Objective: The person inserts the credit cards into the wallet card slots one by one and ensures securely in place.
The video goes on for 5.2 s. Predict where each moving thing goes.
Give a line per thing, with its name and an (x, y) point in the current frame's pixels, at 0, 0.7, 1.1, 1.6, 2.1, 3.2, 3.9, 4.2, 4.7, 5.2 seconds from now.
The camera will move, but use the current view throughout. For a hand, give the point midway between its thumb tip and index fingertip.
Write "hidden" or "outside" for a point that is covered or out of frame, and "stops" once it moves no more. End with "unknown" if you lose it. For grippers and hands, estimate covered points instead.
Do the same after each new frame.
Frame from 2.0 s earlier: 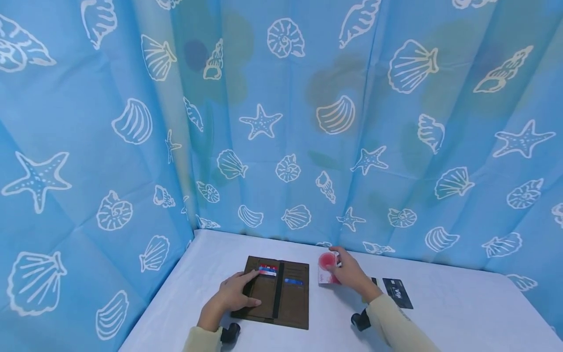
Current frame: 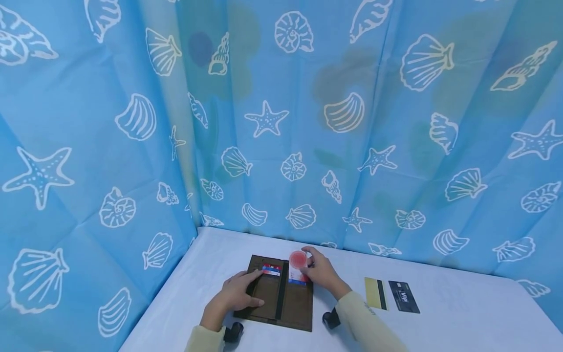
white card with red circle: (298, 266) (300, 270) (298, 274) (298, 276) stops
right hand: (304, 256) (305, 262) (305, 268) (305, 269) (302, 275) (302, 280) (303, 278) (302, 279) (303, 280) (315, 276)

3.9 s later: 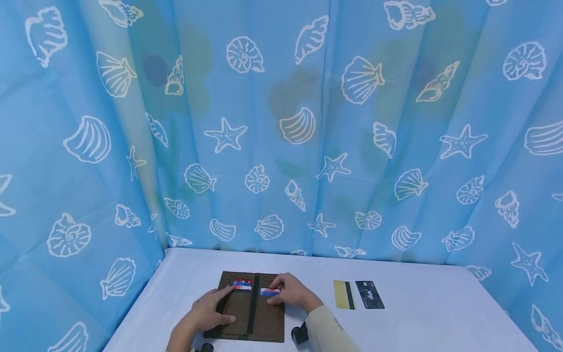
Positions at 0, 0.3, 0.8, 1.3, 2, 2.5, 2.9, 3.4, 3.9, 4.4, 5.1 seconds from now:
right hand: (274, 288) (274, 289) (274, 290) (286, 284) (316, 278) (330, 278) (338, 279) (341, 283) (343, 284) (344, 288) (334, 282)

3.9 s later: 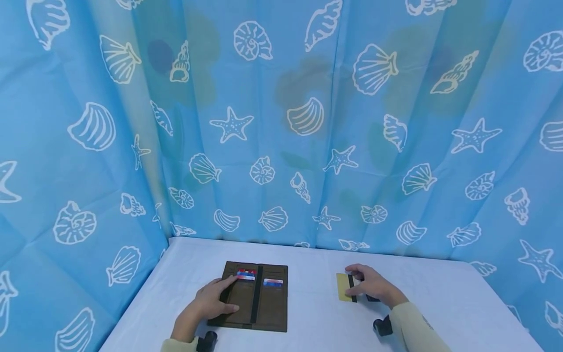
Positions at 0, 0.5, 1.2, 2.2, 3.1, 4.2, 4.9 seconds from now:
gold card with black stripe: (347, 287) (346, 289) (337, 285) (302, 265) (275, 265) (274, 272) (272, 277)
right hand: (346, 277) (347, 281) (337, 275) (308, 251) (282, 251) (281, 266) (278, 274)

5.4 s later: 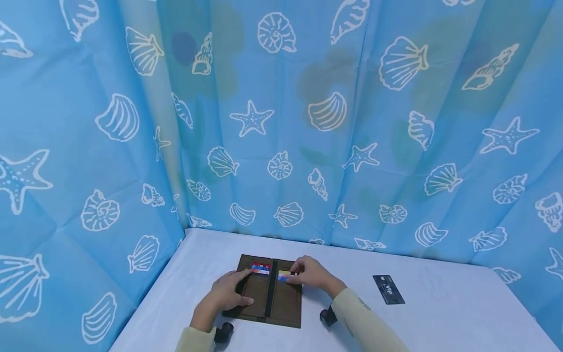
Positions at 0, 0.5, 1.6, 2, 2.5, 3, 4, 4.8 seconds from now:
black VIP card: (389, 289) (389, 289) (389, 289) (389, 289) (389, 291) (391, 296) (349, 266) (312, 256)
right hand: (292, 272) (292, 272) (355, 269) (373, 273) (386, 283) (389, 286) (354, 254) (318, 244)

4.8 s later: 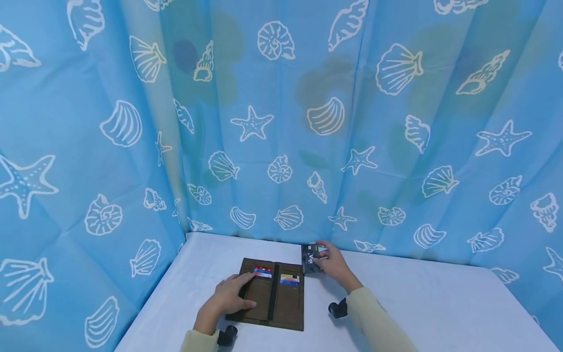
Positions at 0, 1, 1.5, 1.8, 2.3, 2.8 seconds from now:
black VIP card: (312, 258) (291, 260) (292, 262) (291, 263) (290, 269) (290, 271)
right hand: (318, 247) (296, 249) (297, 253) (297, 256) (297, 264) (294, 271)

